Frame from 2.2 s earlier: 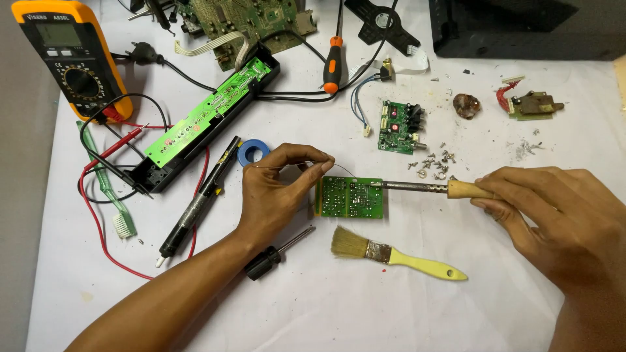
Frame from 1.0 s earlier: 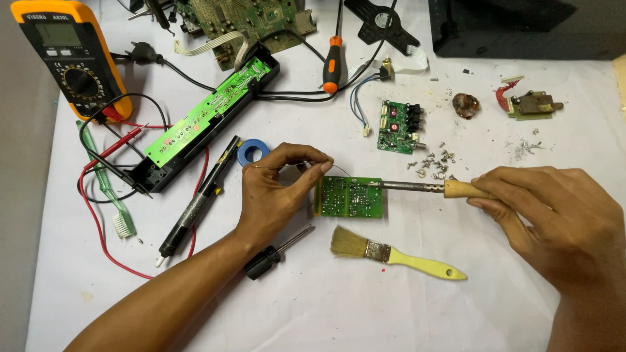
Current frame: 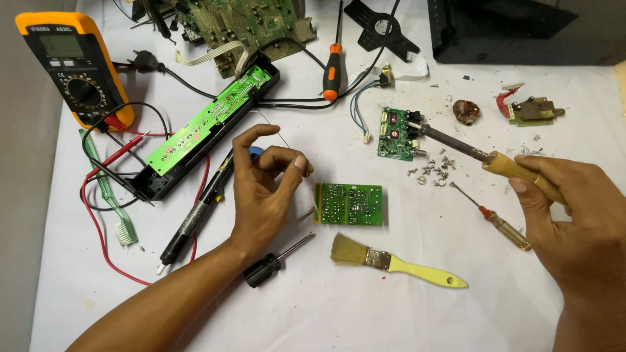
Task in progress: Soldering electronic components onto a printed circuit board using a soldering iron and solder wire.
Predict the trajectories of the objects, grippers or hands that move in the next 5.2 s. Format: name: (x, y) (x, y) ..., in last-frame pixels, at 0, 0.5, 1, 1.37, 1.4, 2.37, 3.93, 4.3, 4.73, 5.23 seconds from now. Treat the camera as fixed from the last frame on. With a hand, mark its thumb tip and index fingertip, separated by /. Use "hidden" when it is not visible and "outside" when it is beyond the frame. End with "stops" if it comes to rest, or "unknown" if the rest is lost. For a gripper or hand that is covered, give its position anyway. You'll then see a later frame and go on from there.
soldering iron with wooden handle: (491, 160) (490, 160) (509, 153) (481, 163) (480, 164) (487, 162) (502, 150) (476, 129) (486, 137) (483, 171)
thin piece of solder wire: (281, 136) (288, 138) (284, 126) (282, 113) (284, 115) (287, 152) stops
left hand: (301, 160)/(277, 134) (302, 167)/(312, 163) (305, 161)/(309, 147) (285, 156)/(304, 148) (285, 157)/(306, 148) (316, 179)/(309, 178) unknown
right hand: (518, 174)/(527, 160) (514, 169)/(526, 157) (531, 162)/(545, 152) (502, 170)/(513, 165) (502, 169)/(513, 165) (513, 169)/(522, 164) (525, 157)/(535, 147) (496, 132)/(511, 126) (505, 141)/(518, 133) (508, 176)/(521, 164)

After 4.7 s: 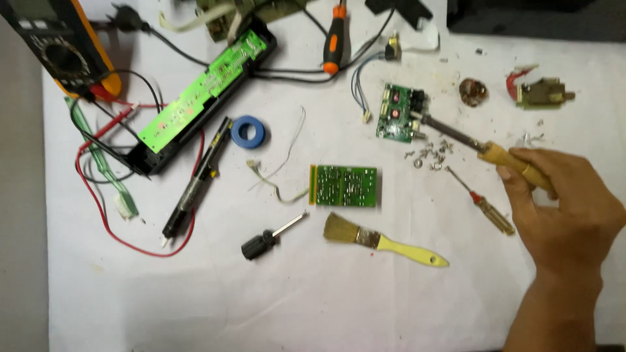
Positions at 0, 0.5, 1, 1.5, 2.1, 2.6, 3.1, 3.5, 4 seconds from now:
soldering iron with wooden handle: (486, 151) (478, 183) (487, 187) (483, 195) (462, 195) (458, 196) (437, 200) (442, 199) (426, 216)
thin piece of solder wire: (289, 154) (289, 154) (289, 154) (289, 154) (289, 154) (289, 154) (294, 211) (287, 207) (293, 209)
left hand: (254, 60)/(250, 68) (194, 310)/(172, 327) (271, 199)/(280, 193) (302, 234)/(294, 215) (277, 207)/(274, 198) (303, 165)/(286, 158) (284, 193)/(288, 189) (271, 198)/(293, 190) (284, 202)/(302, 199)
right hand: (504, 158)/(517, 152) (502, 191)/(515, 181) (509, 201)/(521, 189) (506, 206)/(519, 194) (485, 218)/(492, 195) (480, 209)/(496, 198) (456, 210)/(469, 199) (459, 214)/(476, 199) (444, 229)/(458, 215)

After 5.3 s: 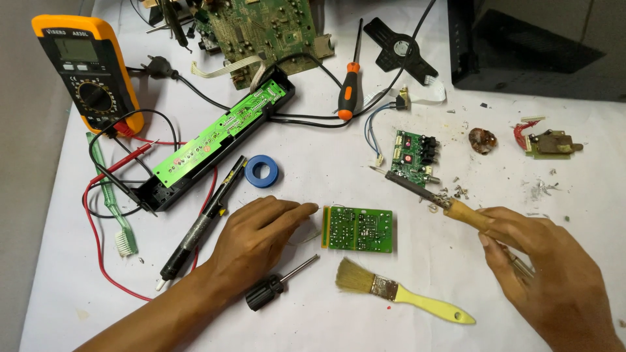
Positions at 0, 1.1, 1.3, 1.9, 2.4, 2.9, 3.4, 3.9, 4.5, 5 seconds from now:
soldering iron with wooden handle: (452, 207) (443, 216) (445, 217) (445, 219) (453, 230) (454, 230) (455, 229) (455, 229) (468, 236) (457, 244)
left hand: (296, 218)/(312, 207) (294, 213)/(304, 204) (295, 215)/(305, 203) (297, 209)/(298, 199) (306, 222)/(305, 213) (308, 240)/(309, 228) (313, 240)/(308, 238) (316, 247)/(311, 244) (315, 244)/(312, 239) (314, 244)/(318, 235)
right hand: (489, 241)/(497, 222) (482, 228)/(481, 221) (483, 226)/(485, 222) (483, 229)/(483, 222) (496, 234)/(490, 226) (499, 234)/(491, 228) (496, 235)/(493, 231) (499, 235)/(493, 228) (506, 243)/(510, 231) (498, 249)/(496, 243)

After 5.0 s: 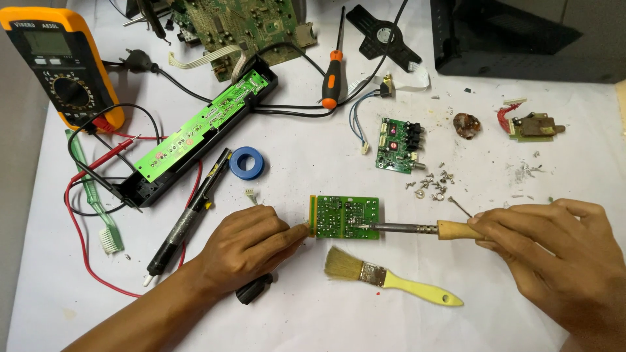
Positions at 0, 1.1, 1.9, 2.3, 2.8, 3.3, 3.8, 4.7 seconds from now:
left hand: (302, 235)/(305, 226) (297, 224)/(298, 212) (298, 223)/(299, 213) (297, 223)/(298, 213) (306, 217)/(304, 207) (320, 220)/(318, 208) stops

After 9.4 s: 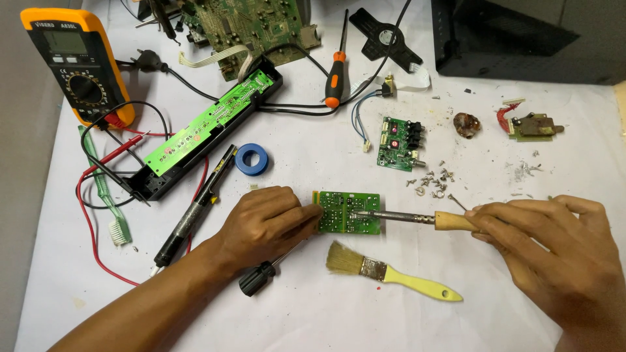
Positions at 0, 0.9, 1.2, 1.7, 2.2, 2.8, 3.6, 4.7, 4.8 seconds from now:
soldering iron with wooden handle: (439, 221) (435, 222) (434, 223) (439, 221) (436, 219) (428, 218) stops
left hand: (321, 218)/(318, 207) (320, 220)/(319, 211) (321, 221)/(319, 212) (321, 219)/(319, 210) (305, 196)/(306, 187) (311, 211)/(313, 196) (315, 211)/(311, 201) stops
right hand: (478, 224)/(477, 218) (475, 224)/(472, 220) (474, 224)/(470, 219) (479, 225)/(477, 219) (474, 222)/(473, 216) (465, 221)/(463, 217) stops

